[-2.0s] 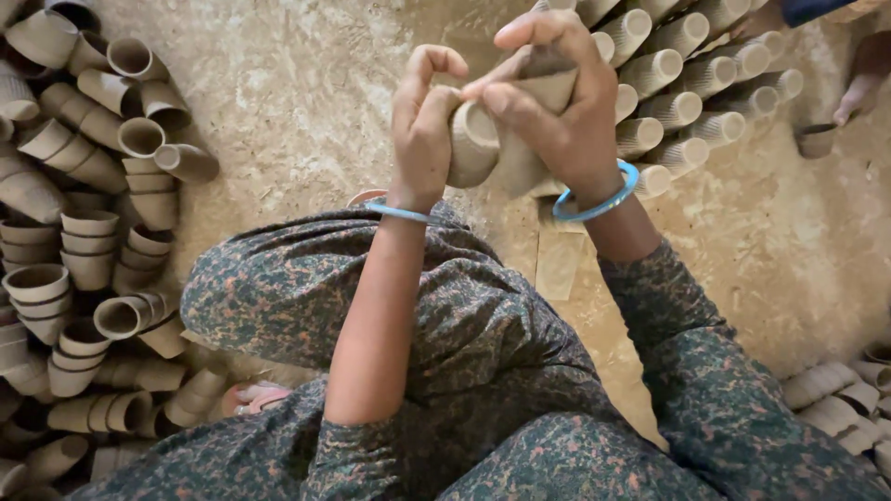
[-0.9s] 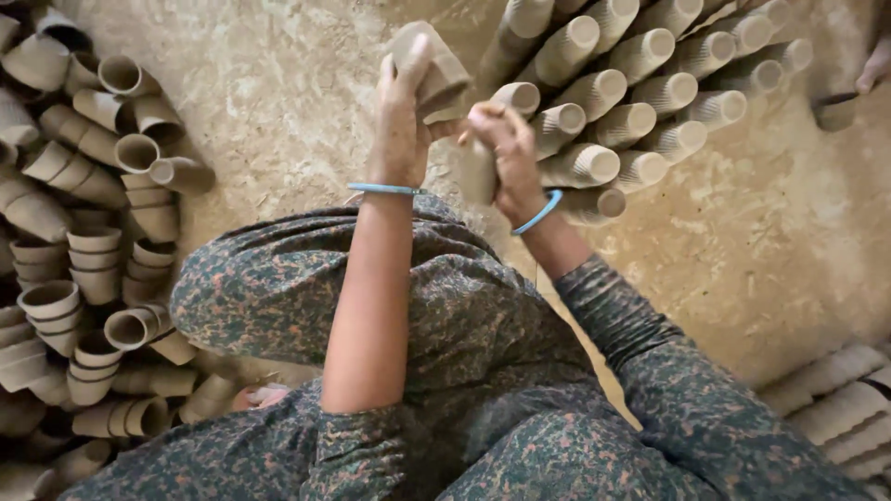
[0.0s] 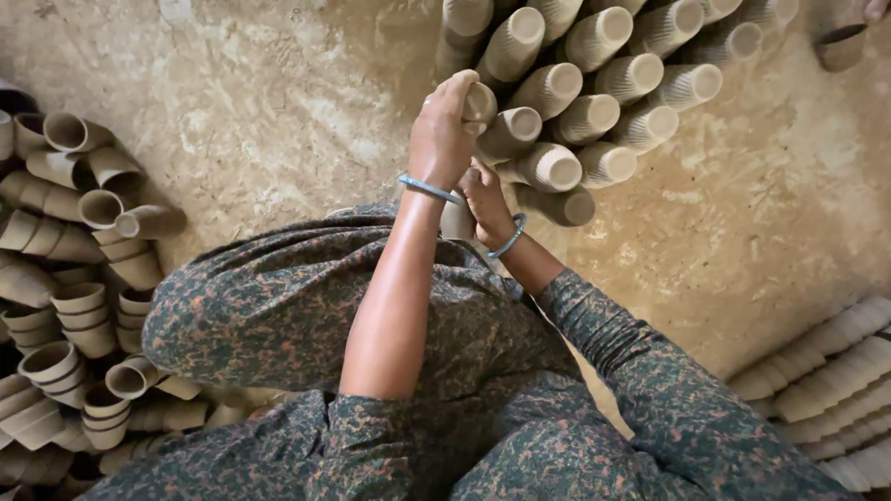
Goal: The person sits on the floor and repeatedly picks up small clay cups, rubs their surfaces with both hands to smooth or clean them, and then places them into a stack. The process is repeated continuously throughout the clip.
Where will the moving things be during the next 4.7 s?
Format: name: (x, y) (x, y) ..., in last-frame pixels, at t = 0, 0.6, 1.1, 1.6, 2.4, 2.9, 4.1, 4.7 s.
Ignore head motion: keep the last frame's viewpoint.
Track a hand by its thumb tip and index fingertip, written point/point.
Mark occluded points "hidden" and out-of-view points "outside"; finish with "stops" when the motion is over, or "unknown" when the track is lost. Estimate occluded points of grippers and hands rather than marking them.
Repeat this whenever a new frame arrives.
folded piece of sandpaper: (458, 218) (465, 212) (458, 217) (362, 287) outside outside outside outside
ribbed clay cup: hidden (223, 376) (223, 376) (223, 376) (223, 376) (223, 376) (247, 348) (186, 397)
left hand: (474, 122)/(470, 72) (465, 139)/(481, 88) (472, 139)/(485, 94) (475, 136)/(480, 86) (130, 496)/(96, 455) outside (246, 343)/(233, 355) (126, 409)/(99, 391)
right hand: (453, 171)/(450, 155) (460, 150)/(454, 137) (448, 151)/(447, 127) (456, 169)/(454, 143) outside outside outside outside

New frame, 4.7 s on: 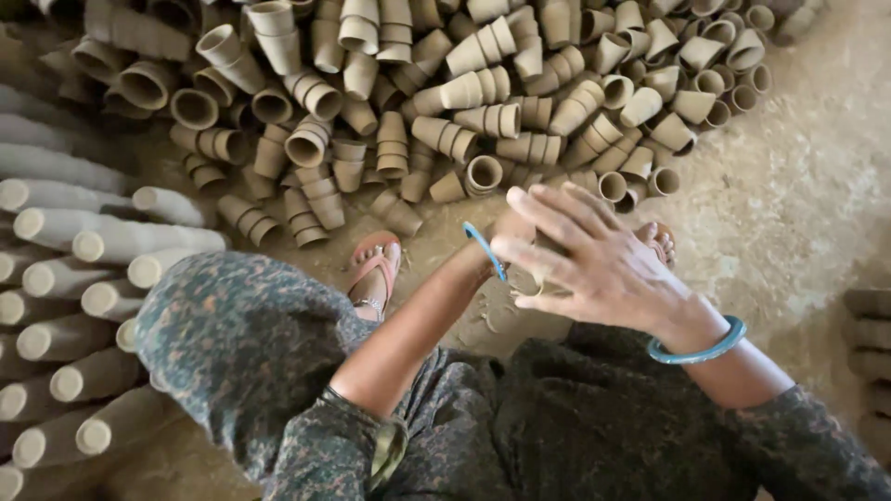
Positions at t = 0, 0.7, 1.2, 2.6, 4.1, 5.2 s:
folded piece of sandpaper: (529, 283) (595, 257) (597, 264) (603, 252) (573, 277) (622, 209)
ribbed clay cup: (483, 211) (570, 230) (586, 244) (582, 226) (565, 245) (591, 277)
left hand: (556, 238)/(574, 213) (564, 192)/(567, 213) (576, 210)/(581, 230) (579, 212)/(585, 220) (583, 255)/(588, 245) (568, 230)/(586, 247)
right hand: (521, 301)/(506, 230) (571, 243)/(622, 167) (546, 285)/(577, 220) (571, 255)/(606, 178) (524, 298)/(537, 241) (611, 169)/(610, 150)

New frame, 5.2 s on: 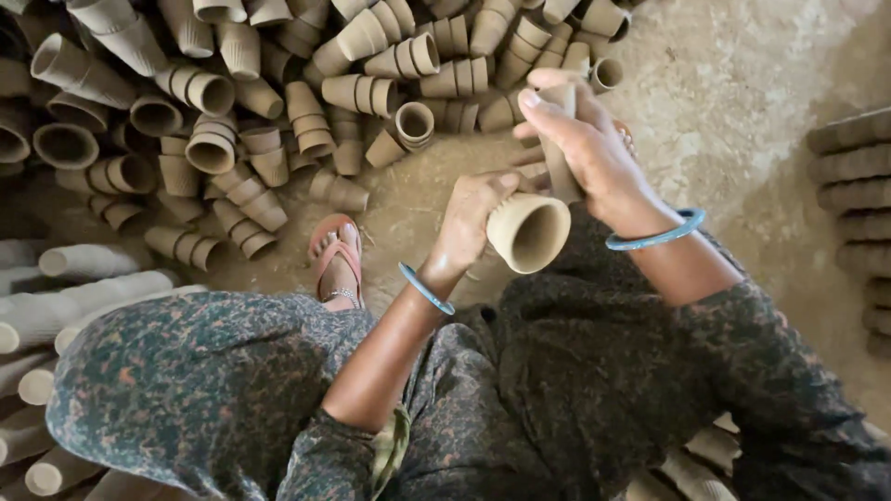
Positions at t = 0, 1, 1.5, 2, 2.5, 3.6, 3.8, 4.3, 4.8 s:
folded piece of sandpaper: (560, 142) (643, 166) (602, 190) (601, 167) hidden (618, 204) (579, 220) (599, 194) (630, 158)
ribbed clay cup: (528, 231) (439, 194) (495, 195) stops
ribbed clay cup: (386, 149) (386, 149) (400, 136) (445, 165) hidden outside outside hidden outside
left hand: (508, 178)/(532, 192) (434, 179)/(419, 162) (401, 148)/(386, 118) (423, 159)/(411, 141) (508, 156)/(520, 129) (553, 163)/(555, 175) (562, 187)/(565, 153) (552, 147)/(560, 157) (568, 160)/(562, 172)
right hand: (536, 100)/(534, 79) (608, 148)/(651, 52) (545, 205)/(604, 89) (553, 180)/(616, 72) (511, 252)/(506, 183) (571, 203)/(638, 117) (544, 221)/(575, 164) (572, 183)/(612, 105) (590, 141)/(634, 65)

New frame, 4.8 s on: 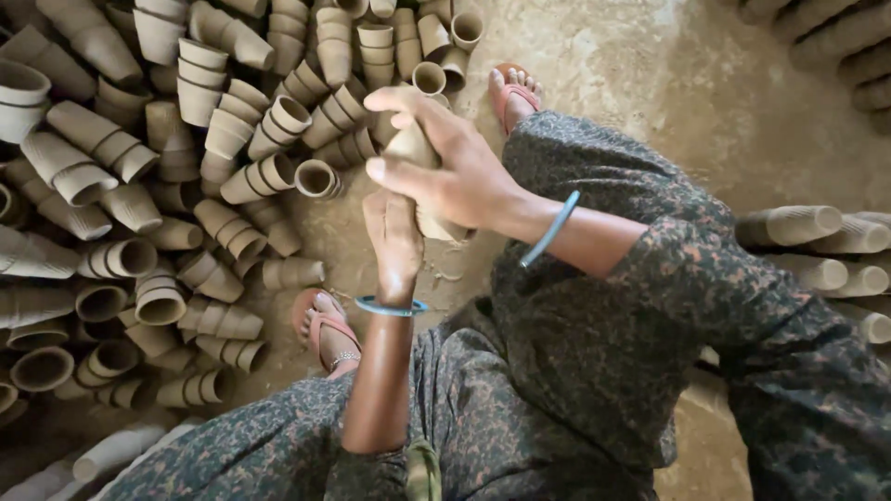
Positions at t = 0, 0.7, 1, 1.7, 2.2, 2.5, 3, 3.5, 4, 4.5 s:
folded piece of sandpaper: (422, 174) (467, 135) (452, 166) (406, 159) (407, 160) (391, 234) (389, 200) (393, 253) (399, 246) (414, 202)
ribbed clay cup: (351, 221) (324, 234) (350, 249) (352, 247) (352, 247) hidden hidden hidden hidden hidden
ribbed clay cup: (316, 180) (316, 180) (316, 180) (301, 190) (329, 177) hidden hidden hidden hidden (367, 215)
left hand: (408, 190)/(419, 199) (349, 206)/(347, 200) (370, 242)/(359, 227) (330, 209)/(308, 195) (302, 171)/(313, 158) (367, 191)/(366, 152) (366, 179)/(379, 171) (390, 200)/(388, 187) (406, 200)/(399, 172) (367, 185)/(388, 180)
right hand: (379, 182)/(366, 108) (415, 96)/(415, 99) (386, 125)/(389, 118) (368, 185)/(372, 95) (370, 192)/(361, 80) (370, 268)/(307, 185) (354, 233)/(337, 167) (382, 277)/(337, 234) (380, 227)/(360, 161) (373, 179)/(361, 131)

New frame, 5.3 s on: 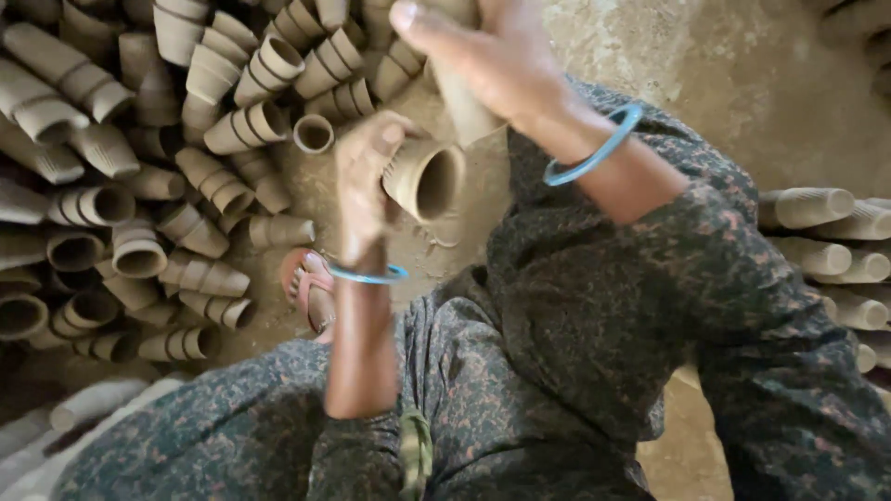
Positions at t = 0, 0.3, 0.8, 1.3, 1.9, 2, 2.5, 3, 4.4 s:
folded piece of sandpaper: (466, 95) (487, 90) (459, 123) (459, 107) (433, 128) (423, 171) (435, 148) (434, 198) (477, 91)
ribbed clay cup: (425, 180) (328, 179) (348, 201) (352, 202) hidden hidden hidden hidden hidden
ribbed clay cup: (313, 135) (313, 135) (313, 135) (305, 137) (362, 104) (381, 139) (421, 127) hidden (374, 161)
left hand: (399, 135)/(417, 142) (367, 162)/(350, 149) (360, 169)/(342, 169) (331, 159)/(317, 146) (325, 101)/(367, 85) (348, 126)/(364, 82) (390, 119)/(414, 121) (421, 141)/(424, 130) (384, 160)/(364, 143)
right hand: (401, 25)/outside (467, 26)/(480, 38) (393, 75)/(414, 52) (412, 104)/outside (394, 161)/(375, 41) (395, 199)/(344, 95) (387, 158)/(382, 75) (391, 195)/(377, 128) (431, 26)/(435, 25)

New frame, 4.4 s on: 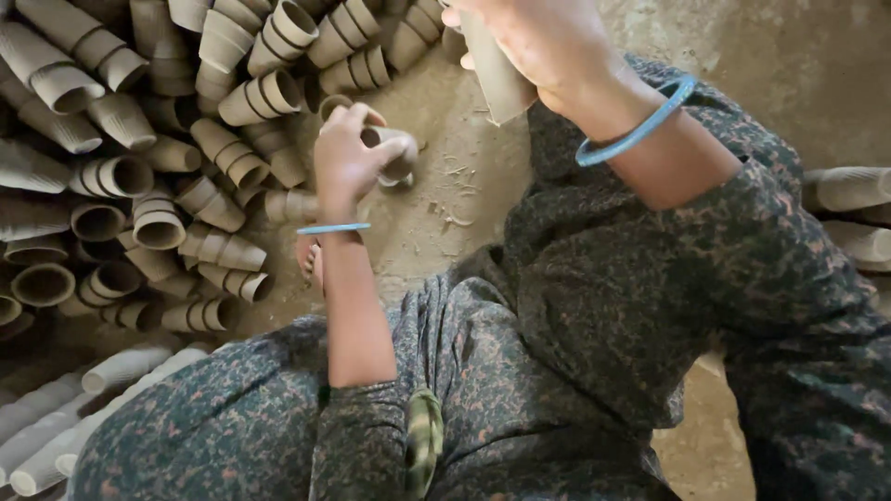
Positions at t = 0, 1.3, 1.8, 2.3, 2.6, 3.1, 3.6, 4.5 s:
folded piece of sandpaper: (497, 72) (487, 90) (434, 155) (433, 143) (432, 157) (475, 153) (453, 138) (533, 86)
ribbed clay cup: (390, 147) (399, 182) hidden hidden hidden hidden hidden hidden
ribbed clay cup: (334, 109) (335, 131) (366, 127) (468, 115) (493, 119) (537, 125) (454, 153) (402, 169)
left hand: (401, 147)/(380, 129) (339, 138)/(330, 144) (345, 102)/(366, 78) (383, 119)/(403, 123) (424, 114)/(413, 115) (411, 120)/(418, 145) (418, 110)/(432, 124) (397, 170)/(382, 159)
right hand: (449, 3)/(453, 2) (423, 97)/outside (390, 193)/(354, 70) (384, 148)/(383, 65) (395, 161)/(388, 71) (429, 135)/(420, 68) (404, 142)/(408, 70) (490, 0)/outside

